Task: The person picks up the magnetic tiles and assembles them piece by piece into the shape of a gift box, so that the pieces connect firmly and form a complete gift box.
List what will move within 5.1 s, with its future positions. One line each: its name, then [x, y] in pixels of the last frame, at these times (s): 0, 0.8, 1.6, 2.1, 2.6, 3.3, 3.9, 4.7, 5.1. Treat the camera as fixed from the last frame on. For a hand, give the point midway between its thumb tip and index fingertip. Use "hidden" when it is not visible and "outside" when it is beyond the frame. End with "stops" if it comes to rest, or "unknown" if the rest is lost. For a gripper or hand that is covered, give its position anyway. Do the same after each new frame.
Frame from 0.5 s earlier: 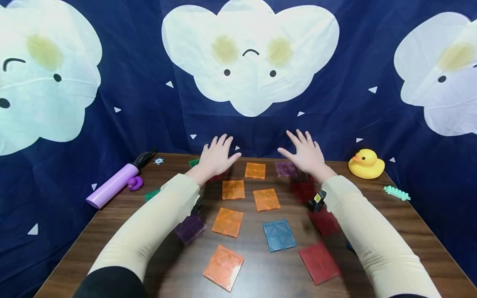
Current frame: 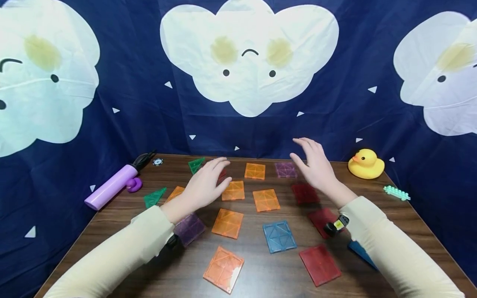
orange square magnetic tile: [227, 223] [230, 223] [246, 228] [254, 227] [254, 227] [254, 227] [254, 228] hidden hidden
orange square magnetic tile: [266, 200] [266, 200] [266, 200] [266, 200] [266, 200] [266, 200] [266, 200] [278, 202] [278, 203]
left hand: [224, 170] [231, 234] [250, 247] [258, 248] unknown
right hand: [286, 147] [269, 235] stops

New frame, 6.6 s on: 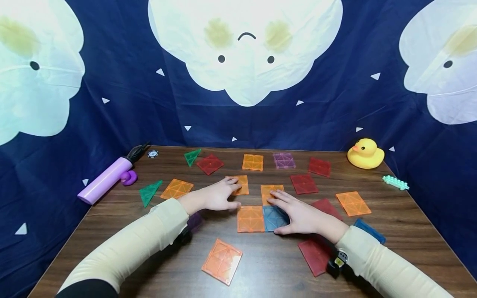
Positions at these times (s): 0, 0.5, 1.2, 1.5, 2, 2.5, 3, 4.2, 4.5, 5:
blue square magnetic tile: [277, 219] [274, 217] [273, 217] [275, 217] [271, 215] stops
orange square magnetic tile: [237, 185] [245, 191] [248, 193] [248, 193] [245, 191] stops
red square magnetic tile: [304, 184] [304, 184] [304, 184] [304, 184] [303, 184] [289, 191] stops
red square magnetic tile: [326, 209] [326, 209] [326, 209] [326, 209] [326, 209] [326, 209] [326, 209] [321, 214] [307, 214] [294, 212]
left hand: [235, 195] [243, 203] [247, 207] [257, 216] [257, 215] stops
right hand: [264, 216] [262, 214] [261, 214] [268, 198] [293, 189] [284, 195] [283, 195] [310, 216] [298, 218] [284, 217]

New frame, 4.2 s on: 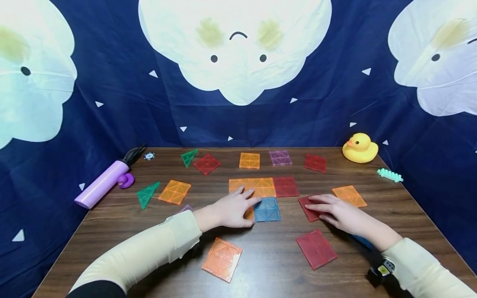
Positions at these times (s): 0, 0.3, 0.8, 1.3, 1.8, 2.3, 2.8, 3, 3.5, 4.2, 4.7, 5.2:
red square magnetic tile: [315, 208] [301, 209] [288, 207] stops
purple square magnetic tile: [186, 209] [186, 209] [186, 209] [186, 209] [186, 209] [187, 213] [211, 191] [215, 188] stops
orange square magnetic tile: [174, 192] [174, 192] [174, 192] [174, 192] [174, 192] [174, 192] [174, 192] [174, 192] [174, 192] [174, 195] [194, 220] [216, 211]
left hand: [252, 210] [253, 210] [252, 211] [253, 210] [215, 192] [194, 229] [211, 209] [214, 205] [217, 202] [176, 204] [193, 234] [216, 223]
right hand: [307, 212] [295, 214] [281, 214] [270, 208] [269, 208] unknown

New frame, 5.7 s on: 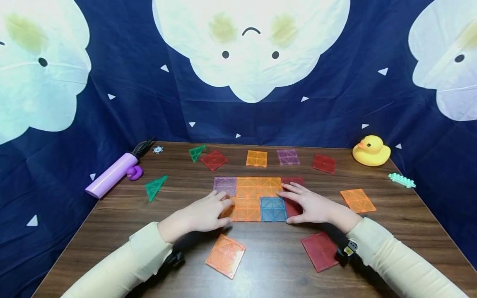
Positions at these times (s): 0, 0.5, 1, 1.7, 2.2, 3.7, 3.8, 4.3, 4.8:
orange square magnetic tile: [256, 159] [256, 159] [256, 159] [252, 162] [249, 169] stops
purple square magnetic tile: [288, 157] [288, 157] [288, 157] [288, 157] [288, 157] [271, 168] stops
left hand: [227, 213] [242, 208] stops

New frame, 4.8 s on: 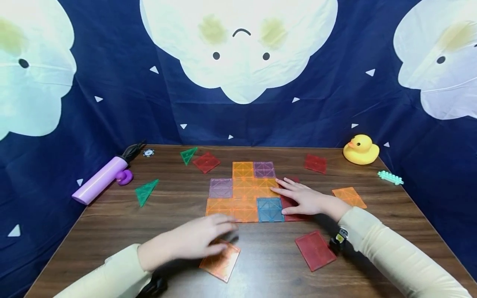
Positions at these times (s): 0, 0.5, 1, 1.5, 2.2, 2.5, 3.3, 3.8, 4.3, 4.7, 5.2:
orange square magnetic tile: [221, 261] [224, 257] [244, 238] stops
red square magnetic tile: [316, 251] [316, 251] [316, 251] [316, 251] [316, 251] [316, 251] [316, 251] [301, 248] [279, 239] [274, 237] [274, 237]
left hand: [226, 238] [217, 277] [239, 256] [241, 255] [236, 228] [230, 207] stops

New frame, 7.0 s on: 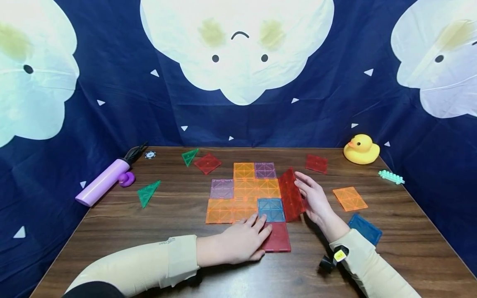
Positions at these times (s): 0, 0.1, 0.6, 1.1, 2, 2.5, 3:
red square magnetic tile: [275, 237] [275, 237] [277, 228] [277, 217] stops
left hand: [263, 240] [263, 240] [263, 233] [266, 220] [267, 227] [243, 190] [204, 182]
right hand: [290, 177] [289, 177] [285, 178] [284, 179] [278, 179] stops

